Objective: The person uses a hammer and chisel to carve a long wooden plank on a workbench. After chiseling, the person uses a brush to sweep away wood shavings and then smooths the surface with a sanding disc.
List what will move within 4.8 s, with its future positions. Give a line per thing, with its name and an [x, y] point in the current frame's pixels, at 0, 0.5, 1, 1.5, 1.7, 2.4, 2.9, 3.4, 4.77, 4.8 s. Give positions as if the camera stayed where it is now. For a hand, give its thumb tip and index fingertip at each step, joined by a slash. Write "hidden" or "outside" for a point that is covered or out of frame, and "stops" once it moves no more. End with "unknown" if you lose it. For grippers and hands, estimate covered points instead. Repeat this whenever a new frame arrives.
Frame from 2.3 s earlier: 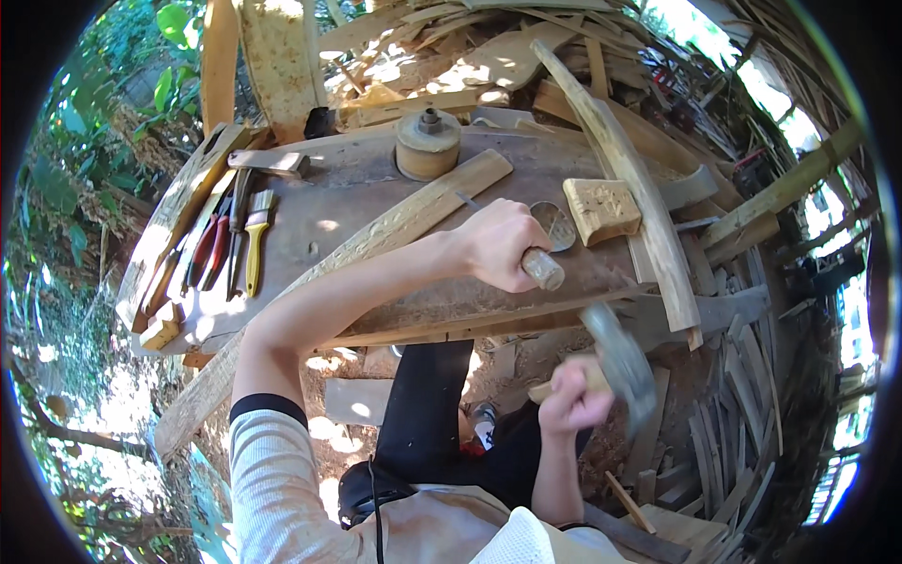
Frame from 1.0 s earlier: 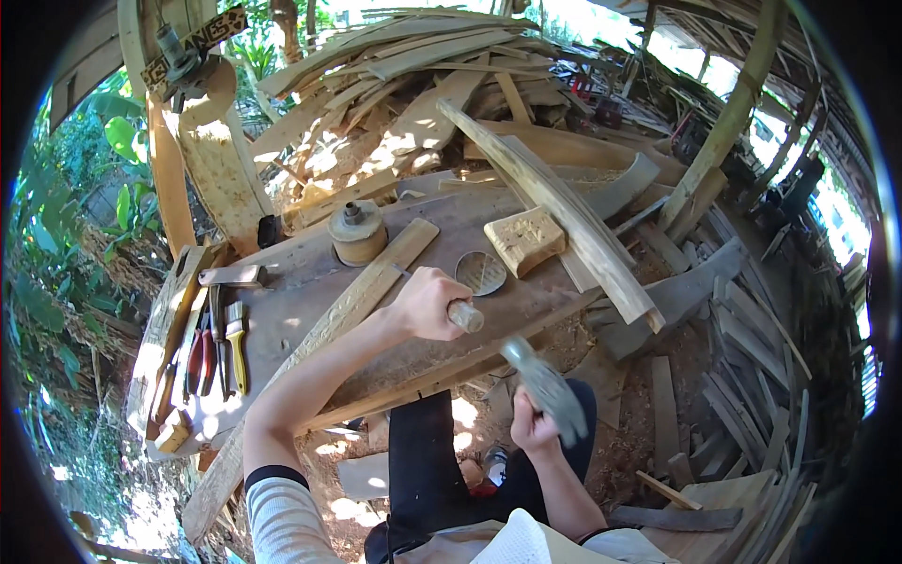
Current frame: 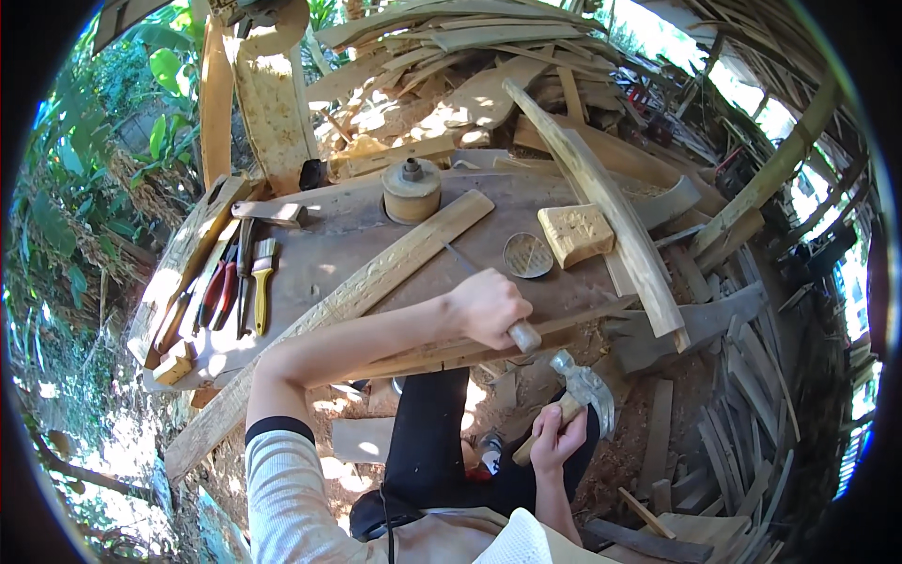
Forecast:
wooden-handled chisel: [489, 299] [492, 280] [484, 271] [477, 275] [477, 272] [480, 278] [476, 276] [479, 281] [475, 261] [477, 267]
claw hammer: [569, 405] [603, 416] [604, 435] [570, 358] [563, 360] [570, 382] [560, 373] [568, 379] [621, 424] [632, 433]
left hand: [511, 331]/[503, 319] [518, 306]/[512, 296] [511, 296]/[506, 286] [510, 298]/[497, 290] [509, 298]/[498, 290] [516, 302]/[501, 293] [515, 305]/[500, 295] [508, 308]/[497, 298] [488, 273]/[471, 267] [494, 283]/[477, 275]
right hand: [556, 406]/[555, 405] [582, 418]/[595, 393] [586, 440]/[581, 432] [559, 373]/[557, 378] [553, 377]/[551, 389] [563, 394]/[569, 372] [561, 392]/[564, 375] [552, 385]/[547, 380] [600, 422]/[597, 392] [602, 432]/[606, 397]

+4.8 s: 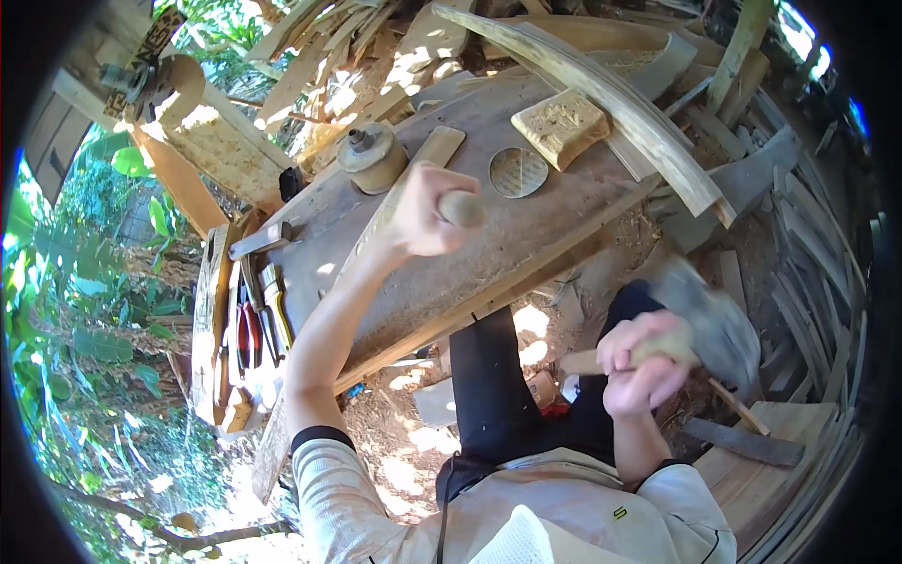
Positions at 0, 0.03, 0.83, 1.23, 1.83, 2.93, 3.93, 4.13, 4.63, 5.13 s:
wooden-handled chisel: [444, 207] [449, 212] [460, 222] [464, 231] [320, 199] [330, 244] stops
claw hammer: [665, 347] [680, 359] [598, 339] [626, 344] [637, 364] [613, 328] [223, 312] stops
yellow-handled paintbrush: [276, 300] [276, 300] [276, 300] [276, 300] [276, 300] [276, 300] [276, 300] [276, 300] [276, 300] [251, 288]
left hand: [468, 212]/[448, 213] [478, 220]/[458, 219] [491, 243]/[485, 232] [492, 251]/[480, 240] [354, 177]/[359, 181] [551, 402]/[538, 359] [237, 342]/[238, 358] [239, 343]/[233, 356] [293, 328]/[279, 340] [251, 341]/[258, 326]
right hand: [639, 351]/[630, 312] [643, 364]/[641, 317] [562, 312]/[562, 307] [605, 349]/[598, 339] [617, 366]/[604, 362] [604, 320]/[590, 292] [510, 390]/[496, 376] [514, 387]/[500, 376] [519, 375]/[505, 365] [527, 352]/[511, 343]

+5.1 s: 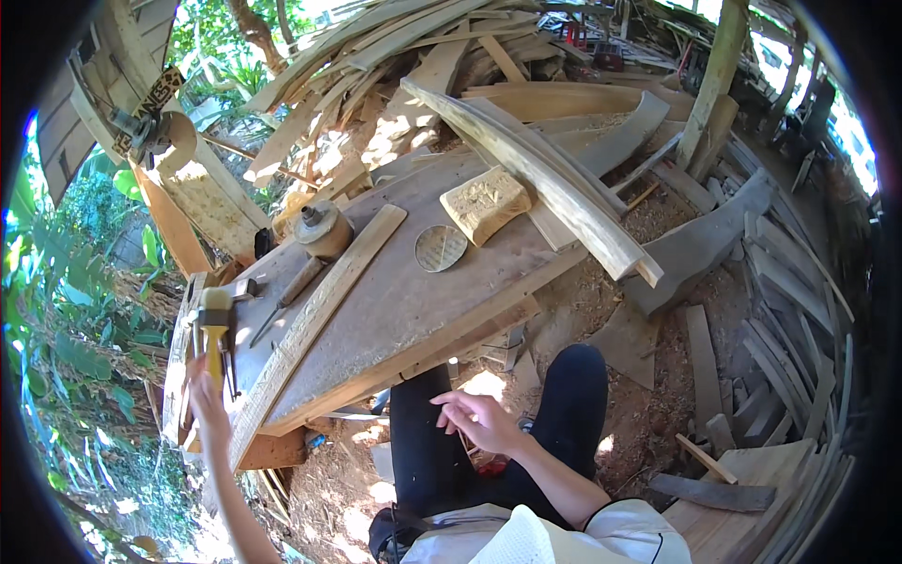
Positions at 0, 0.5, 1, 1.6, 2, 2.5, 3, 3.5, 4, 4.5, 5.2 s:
yellow-handled paintbrush: [214, 331] [443, 354] [426, 364] [521, 279] [374, 327] [357, 320] [341, 313] [251, 391] [193, 446] [299, 356] [515, 190]
long carved wooden plank: [310, 324] [310, 324] [285, 367] [371, 309] [378, 298] [354, 317] [349, 323] [361, 305] [347, 311] [365, 296] [357, 313]
left hand: [211, 375]/[219, 364] [297, 444]/[319, 436] [218, 478]/[226, 471] [253, 408]/[261, 402] [261, 387]/[281, 386] [258, 392]/[282, 395] [257, 394]/[275, 390] [275, 389]/[287, 387] [282, 383]/[279, 381] [287, 388]/[292, 384] [287, 388]/[294, 387]
right hand: [444, 410]/[432, 401] [427, 379]/[412, 380] [421, 388]/[405, 385] [533, 307]/[532, 293] [418, 328]/[409, 323] [402, 317]/[404, 315] [387, 307]/[390, 311] [294, 381]/[296, 372] [280, 481]/[280, 473] [315, 349]/[324, 345] [498, 203]/[506, 197]

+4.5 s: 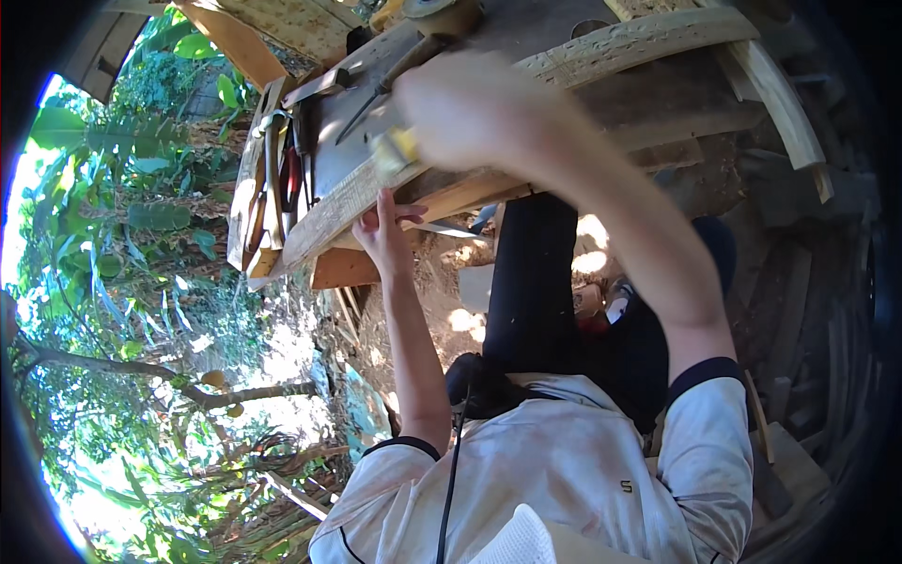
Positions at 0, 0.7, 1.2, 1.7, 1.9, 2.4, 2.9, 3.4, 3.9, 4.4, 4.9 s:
yellow-handled paintbrush: [402, 147] [699, 17] [695, 37] [616, 32] [669, 8] [521, 64] [369, 170] outside outside outside outside
long carved wooden plank: [486, 96] [472, 115] [471, 107] [469, 106] [470, 105] [436, 102] [460, 76] [457, 96] [446, 102] stops
left hand: [380, 191]/[386, 186] [380, 192]/[388, 191] [378, 193]/[385, 191] [378, 195]/[389, 195] [377, 193]/[386, 193] [369, 195]/[382, 196] [369, 204]/[380, 198] [376, 201]/[394, 206] [376, 202]/[393, 206] [374, 205]/[385, 206] [369, 205]/[384, 210]
right hand: [429, 133]/[443, 129] [695, 16]/[700, 15] [714, 38]/[718, 27] [662, 20]/[657, 9] [684, 15]/[683, 11] [468, 97]/[473, 87] [394, 150]/[399, 141] outside outside outside outside

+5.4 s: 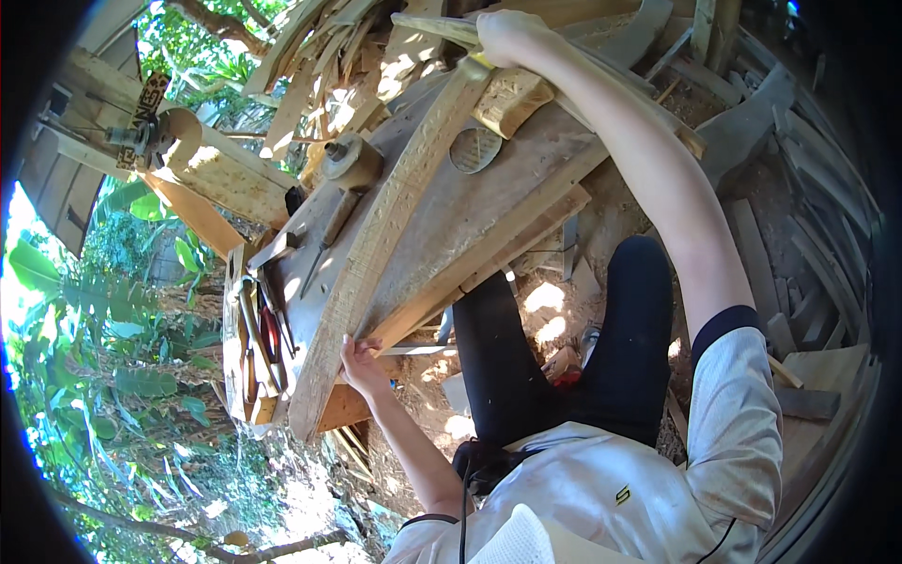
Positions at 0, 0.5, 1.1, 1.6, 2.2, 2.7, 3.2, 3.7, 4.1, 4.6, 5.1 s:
yellow-handled paintbrush: [482, 59] [425, 150] [353, 296] [388, 185] [309, 372] [492, 68] [478, 67] [417, 156] [330, 353] [360, 294] [492, 46]
long carved wooden plank: [381, 228] [392, 208] [386, 214] [375, 246] [383, 234] [387, 237] [388, 239] [382, 248] [385, 243] [376, 255] [379, 259]
left hand: [341, 338]/[356, 339] [336, 340]/[345, 335] [346, 334]/[354, 329] [350, 333]/[364, 332] [349, 333]/[356, 331] [364, 329]/[373, 328] [364, 330]/[375, 329] [361, 331]/[374, 329] [363, 329]/[367, 325] [372, 320]/[378, 318] [372, 321]/[376, 318]
right hand: [493, 57]/[492, 45] [365, 312]/[367, 314] [384, 279]/[383, 279] [411, 237]/[409, 232] [345, 377]/[345, 367] [494, 70]/[504, 66] [487, 56]/[490, 52] [430, 146]/[431, 141] [349, 345]/[357, 339] [378, 276]/[382, 266] [503, 45]/[507, 38]

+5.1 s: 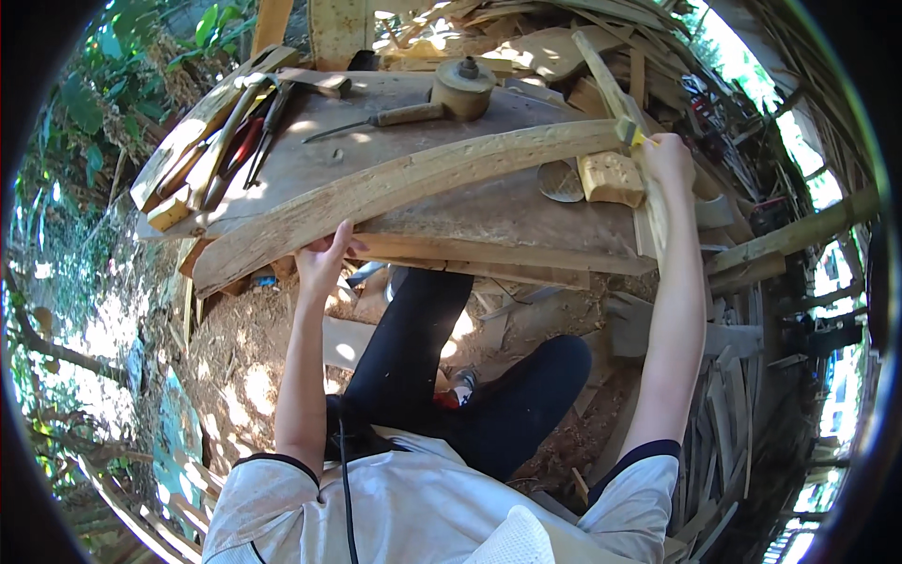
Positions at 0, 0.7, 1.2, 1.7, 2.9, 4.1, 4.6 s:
yellow-handled paintbrush: [637, 137] [578, 139] [584, 193] [593, 179] [328, 213] [574, 147] [564, 122]
long carved wooden plank: [409, 178] [416, 172] [434, 170] [439, 174] [424, 174] hidden [416, 166]
left hand: [351, 221]/[354, 221] [332, 225]/[341, 226] [301, 186]/[315, 163] [329, 222]/[323, 157] [344, 228]/[327, 178] unknown
right hand: [646, 146]/[650, 144] [601, 158]/[602, 148] [608, 208]/[608, 198] [611, 187]/[614, 179] [319, 281]/[326, 277] [575, 164]/[578, 172] [590, 136]/[595, 144]

